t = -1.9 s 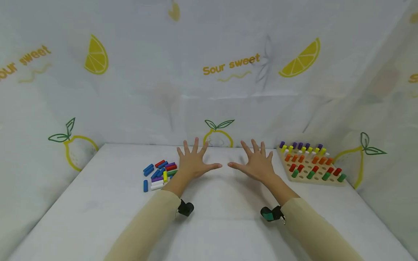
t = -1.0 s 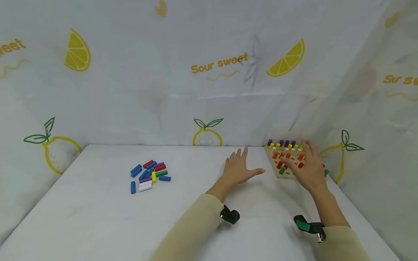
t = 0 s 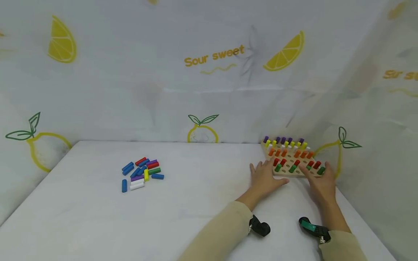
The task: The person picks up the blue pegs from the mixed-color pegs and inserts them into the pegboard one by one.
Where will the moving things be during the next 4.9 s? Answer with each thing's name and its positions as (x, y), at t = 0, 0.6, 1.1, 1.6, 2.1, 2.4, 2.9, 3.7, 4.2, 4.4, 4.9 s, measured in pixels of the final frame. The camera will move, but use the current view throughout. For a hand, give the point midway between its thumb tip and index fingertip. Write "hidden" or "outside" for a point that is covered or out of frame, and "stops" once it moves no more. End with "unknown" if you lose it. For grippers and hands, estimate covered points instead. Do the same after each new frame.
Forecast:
wooden pegboard with colored pegs: (292, 159) (288, 160) (281, 161) (272, 161) (265, 161) (262, 162) (246, 162) (224, 161) (210, 160) (204, 159) (199, 159)
left hand: (286, 169) (280, 170) (273, 172) (264, 172) (255, 169) (252, 168) (236, 169) (211, 168) (195, 168) (189, 168) (184, 167)
right hand: (321, 166) (313, 174) (308, 175) (300, 173) (293, 173) (291, 172) (277, 174) (252, 172) (236, 171) (230, 170) (225, 169)

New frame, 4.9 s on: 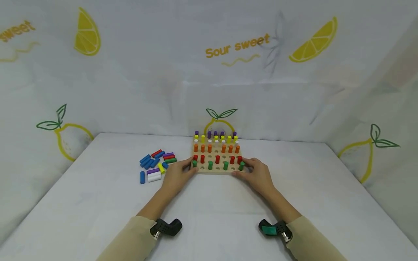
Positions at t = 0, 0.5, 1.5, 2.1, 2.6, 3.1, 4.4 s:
blue peg: (145, 159) (145, 159) hidden hidden (145, 158) (146, 157) (182, 145)
left hand: (200, 163) (200, 164) (155, 151) (150, 155) (154, 157) (154, 157) (190, 146)

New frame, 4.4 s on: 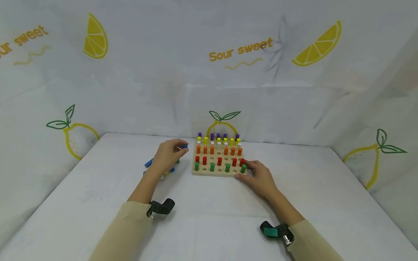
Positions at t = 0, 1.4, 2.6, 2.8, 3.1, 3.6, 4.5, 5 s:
blue peg: (185, 146) (196, 149) (197, 153) stops
left hand: (192, 147) (203, 150) (204, 149) (202, 149) (203, 151) (203, 155) (192, 146) (166, 142)

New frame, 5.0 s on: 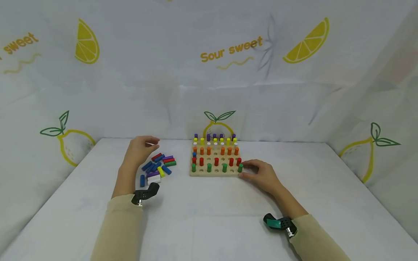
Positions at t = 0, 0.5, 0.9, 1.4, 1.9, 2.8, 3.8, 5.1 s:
blue peg: (160, 158) (160, 158) (162, 156) (164, 155) (165, 153) (176, 145) (198, 147) (201, 153)
left hand: (162, 144) (164, 151) (166, 155) (168, 156) (169, 153) (182, 145) (205, 147) (207, 151)

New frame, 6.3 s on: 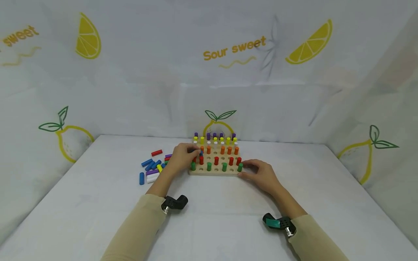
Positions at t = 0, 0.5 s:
left hand: (205, 151) (193, 143)

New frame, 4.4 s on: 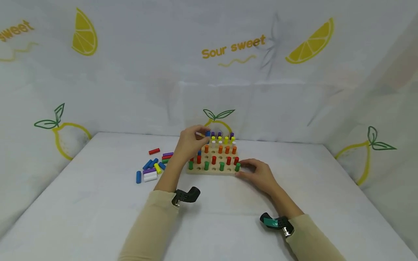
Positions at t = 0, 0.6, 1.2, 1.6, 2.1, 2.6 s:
blue peg: (208, 134) (208, 140) (207, 152) stops
left hand: (214, 135) (215, 141) (213, 148) (213, 150) stops

